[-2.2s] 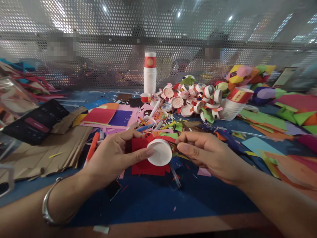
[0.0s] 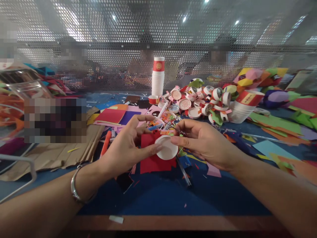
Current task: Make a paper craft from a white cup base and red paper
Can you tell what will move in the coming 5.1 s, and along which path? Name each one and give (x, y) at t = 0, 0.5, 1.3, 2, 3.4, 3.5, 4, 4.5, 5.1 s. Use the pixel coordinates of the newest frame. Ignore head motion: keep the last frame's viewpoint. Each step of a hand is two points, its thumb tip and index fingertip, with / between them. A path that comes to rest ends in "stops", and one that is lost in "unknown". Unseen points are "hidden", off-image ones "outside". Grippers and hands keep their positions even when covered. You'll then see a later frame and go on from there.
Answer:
white paper cup base: (166, 147) (172, 137) (167, 140) (172, 154) (170, 156) (170, 152) (168, 144) (162, 134) (160, 135)
red paper: (154, 155) (160, 140) (155, 137) (158, 146) (157, 143) (158, 139) (159, 132) (152, 121) (151, 123)
small metal scissors: (172, 128) (183, 119) (183, 123) (184, 124) (182, 131) (184, 128) (189, 123) (183, 127) (179, 130)
left hand: (164, 148)/(155, 121) (160, 132)/(162, 129) (166, 141)/(160, 139) (170, 151)/(165, 150) (167, 152)/(161, 123) (169, 151)/(158, 121) (170, 153)/(164, 143) (163, 141)/(159, 137) (163, 142)/(152, 139)
right hand: (167, 140)/(174, 136) (177, 129)/(184, 129) (176, 131)/(182, 133) (175, 134)/(181, 132) (172, 142)/(178, 136) (175, 138)/(180, 133) (181, 129)/(183, 130) (184, 123)/(186, 136) (180, 129)/(181, 136)

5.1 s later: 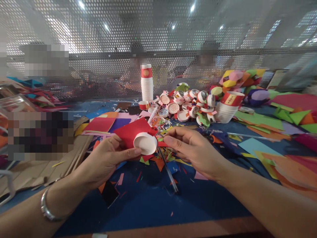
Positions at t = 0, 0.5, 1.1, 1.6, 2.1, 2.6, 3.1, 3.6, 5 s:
white paper cup base: (145, 143) (145, 144) (147, 149) (145, 147) (145, 145) (145, 147) (148, 152) (148, 153) (146, 147)
red paper: (135, 133) (135, 132) (138, 141) (137, 139) (135, 137) (137, 140) (138, 144) (138, 145) (142, 130)
small metal scissors: (162, 138) (162, 137) (161, 140) (162, 139) (163, 137) (161, 141) (160, 146) (162, 149) (165, 143)
left hand: (146, 152)/(139, 148) (145, 151)/(139, 147) (144, 154)/(142, 147) (143, 151)/(139, 147) (143, 152)/(134, 156) (144, 152)/(138, 151) (148, 155)/(142, 148) (147, 156)/(141, 149) (143, 153)/(139, 138)
right hand: (162, 137)/(165, 143) (161, 139)/(164, 143) (160, 151)/(163, 146) (164, 148)/(168, 145) (165, 149)/(168, 144) (163, 152)/(167, 149) (161, 158)/(166, 154) (162, 156)/(167, 157) (167, 145)/(171, 150)

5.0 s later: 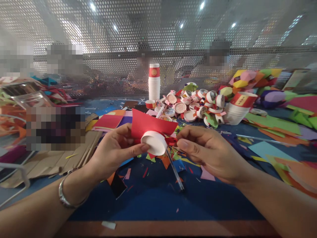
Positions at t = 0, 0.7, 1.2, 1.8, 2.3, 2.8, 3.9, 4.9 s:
red paper: (151, 127) (150, 123) (153, 123) (156, 125) (157, 125) (157, 126) (157, 125) (155, 122)
left hand: (151, 148)/(147, 134) (148, 144)/(148, 133) (150, 149)/(150, 137) (150, 149)/(149, 141) (152, 148)/(150, 142) (152, 149)/(150, 145) (151, 144)/(151, 141) (148, 140)/(141, 143)
right hand: (175, 141)/(179, 147) (177, 138)/(182, 147) (177, 138)/(181, 147) (175, 138)/(180, 147) (174, 137)/(183, 147) (173, 138)/(184, 147) (172, 138)/(175, 145) (168, 133)/(172, 141)

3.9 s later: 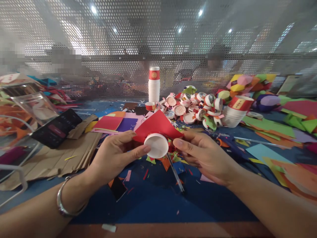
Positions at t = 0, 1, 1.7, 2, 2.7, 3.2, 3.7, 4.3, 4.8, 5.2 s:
white paper cup base: (156, 145) (153, 140) (152, 138) (154, 140) (154, 142) (155, 143) (153, 142) (153, 143) (154, 145) (155, 147)
red paper: (158, 127) (156, 124) (156, 123) (157, 124) (159, 127) (160, 129) (161, 128) (161, 130) (160, 131) (161, 134)
small metal scissors: (173, 147) (169, 140) (167, 137) (168, 138) (168, 139) (168, 141) stops
left hand: (152, 146)/(152, 143) (149, 142)/(142, 145) (149, 141)/(144, 142) (150, 142)/(146, 142) (151, 144)/(148, 141) (150, 146)/(149, 141) (149, 143)/(149, 137) (148, 142)/(146, 137) (150, 145)/(147, 140) (150, 145)/(149, 141)
right hand: (173, 140)/(176, 147) (169, 135)/(173, 143) (168, 132)/(173, 143) (168, 133)/(174, 144) (168, 134)/(172, 143) (168, 135)/(173, 145) (168, 135)/(173, 145) (169, 135)/(174, 144) (168, 136)/(173, 145) (168, 139)/(171, 147)

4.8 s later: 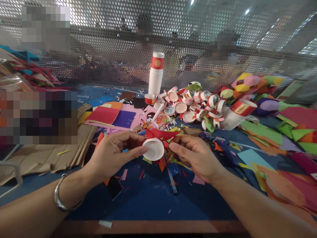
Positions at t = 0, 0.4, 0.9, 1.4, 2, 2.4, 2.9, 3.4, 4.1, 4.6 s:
white paper cup base: (153, 149) (154, 152) (153, 151) (153, 150) (153, 151) (154, 154) (153, 155) (153, 157) (152, 156) (160, 167)
red paper: (160, 136) (162, 139) (162, 138) (163, 138) (163, 141) (164, 142) (162, 143) (161, 145) (159, 144) (158, 150)
small metal scissors: (168, 147) (169, 149) (169, 149) (169, 148) (169, 150) (169, 151) (169, 152) (168, 151) (170, 141) (173, 155)
left hand: (149, 149)/(146, 143) (149, 150)/(148, 144) (151, 153)/(146, 146) (150, 151)/(145, 142) (149, 151)/(149, 143) (150, 152)/(150, 144) (149, 152)/(152, 144) (147, 152)/(153, 145) (149, 151)/(146, 130) (157, 163)/(154, 137)
right hand: (169, 143)/(172, 150) (169, 146)/(171, 152) (169, 145)/(171, 152) (169, 146)/(171, 151) (169, 149)/(169, 152) (168, 151)/(171, 155) (168, 151)/(170, 155) (167, 153)/(169, 156) (173, 144)/(172, 144) (165, 169)/(168, 157)

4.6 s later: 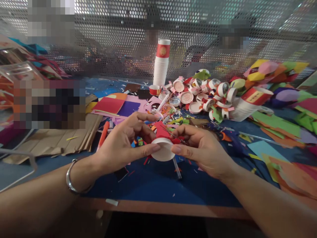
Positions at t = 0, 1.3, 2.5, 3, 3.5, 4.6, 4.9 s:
white paper cup base: (163, 149) (162, 149) (162, 151) (162, 151) (162, 149) (158, 127) (161, 122)
red paper: (161, 133) (160, 135) (161, 136) (162, 135) (162, 135) (158, 116) (164, 119)
small metal scissors: (177, 137) (169, 141) (168, 141) (174, 134) (172, 138) (185, 130) (186, 130)
left hand: (160, 146)/(158, 121) (158, 147)/(150, 137) (159, 148)/(149, 138) (158, 147)/(147, 132) (158, 144)/(147, 133) (160, 135)/(155, 129) (156, 126)/(160, 121)
right hand: (169, 149)/(171, 140) (171, 145)/(174, 148) (170, 147)/(175, 150) (173, 138)/(178, 147) (173, 143)/(177, 149) (179, 134)/(187, 134) (180, 134)/(189, 136)

